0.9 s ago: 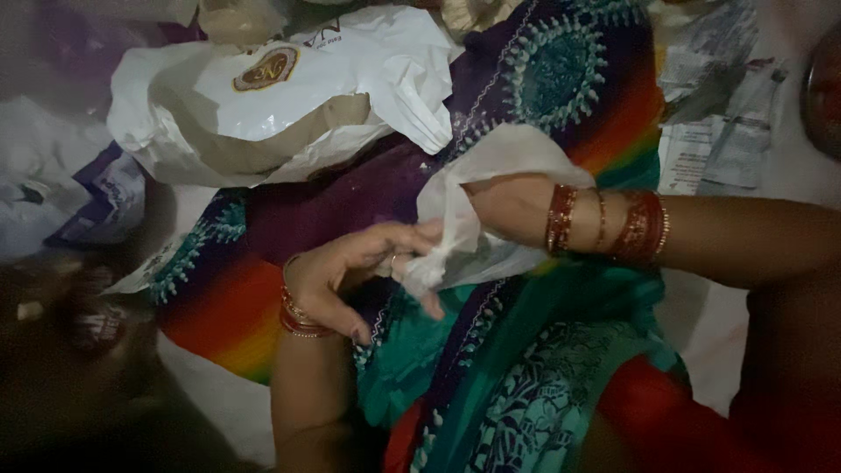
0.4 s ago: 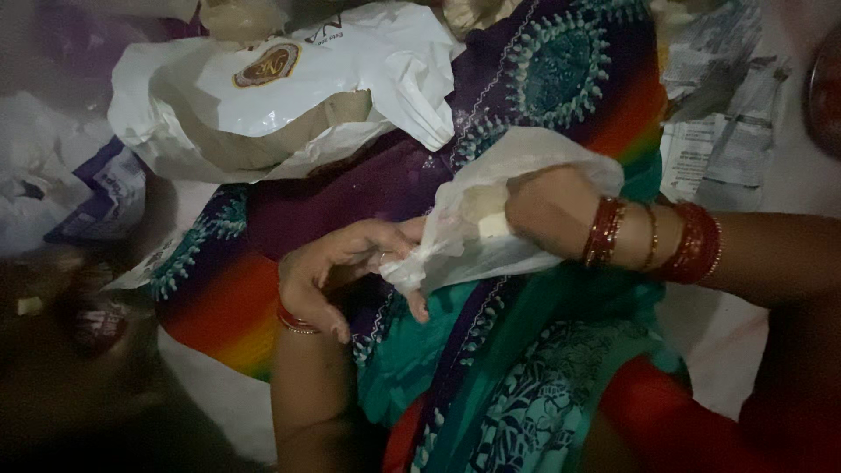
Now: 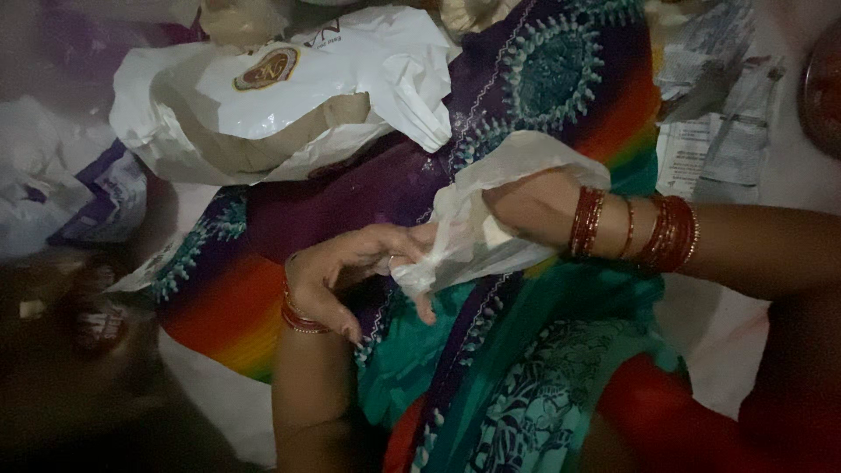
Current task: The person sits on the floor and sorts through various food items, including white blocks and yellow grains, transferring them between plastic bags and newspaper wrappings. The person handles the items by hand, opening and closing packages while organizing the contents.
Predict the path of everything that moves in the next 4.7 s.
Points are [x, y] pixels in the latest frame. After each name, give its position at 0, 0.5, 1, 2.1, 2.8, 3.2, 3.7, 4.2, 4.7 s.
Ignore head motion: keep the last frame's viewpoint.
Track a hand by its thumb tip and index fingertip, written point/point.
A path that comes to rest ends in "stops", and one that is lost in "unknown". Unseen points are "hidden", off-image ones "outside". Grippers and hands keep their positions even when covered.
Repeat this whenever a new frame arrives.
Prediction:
small translucent white plastic bag of food: [497, 210] [497, 213] [518, 209] [498, 192] [497, 194] [497, 190] [503, 195] [501, 203] [494, 201]
left hand: [355, 339]/[420, 257] [355, 335]/[423, 254] [348, 355]/[432, 284] [381, 318]/[447, 249] [378, 316]/[441, 239] [365, 305]/[425, 225] [368, 303]/[426, 223] [361, 307]/[423, 225] [343, 300]/[401, 214]
right hand: [498, 205]/[488, 189] [505, 218]/[485, 199] [575, 197]/[549, 180] [496, 225]/[485, 207] [496, 188]/[494, 178] [501, 219]/[496, 212] [510, 221]/[512, 217] [493, 199]/[485, 185] [492, 204]/[485, 196]

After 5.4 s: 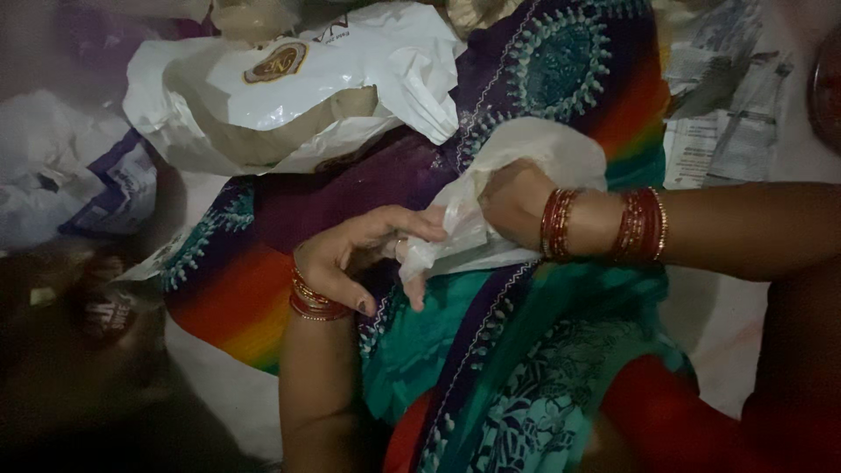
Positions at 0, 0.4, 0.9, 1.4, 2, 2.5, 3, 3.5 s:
left hand: [368, 312]/[433, 234] [375, 313]/[442, 237] [383, 314]/[451, 241] [377, 304]/[439, 224] [370, 298]/[432, 213] [370, 299]/[430, 215] [373, 300]/[433, 217] [382, 290]/[436, 216]
right hand: [510, 217]/[510, 211] [500, 218]/[497, 204] [525, 193]/[520, 175] [504, 192]/[492, 182] [504, 192]/[502, 176] [512, 211]/[507, 205] [551, 164]/[510, 139] [546, 182]/[513, 148]

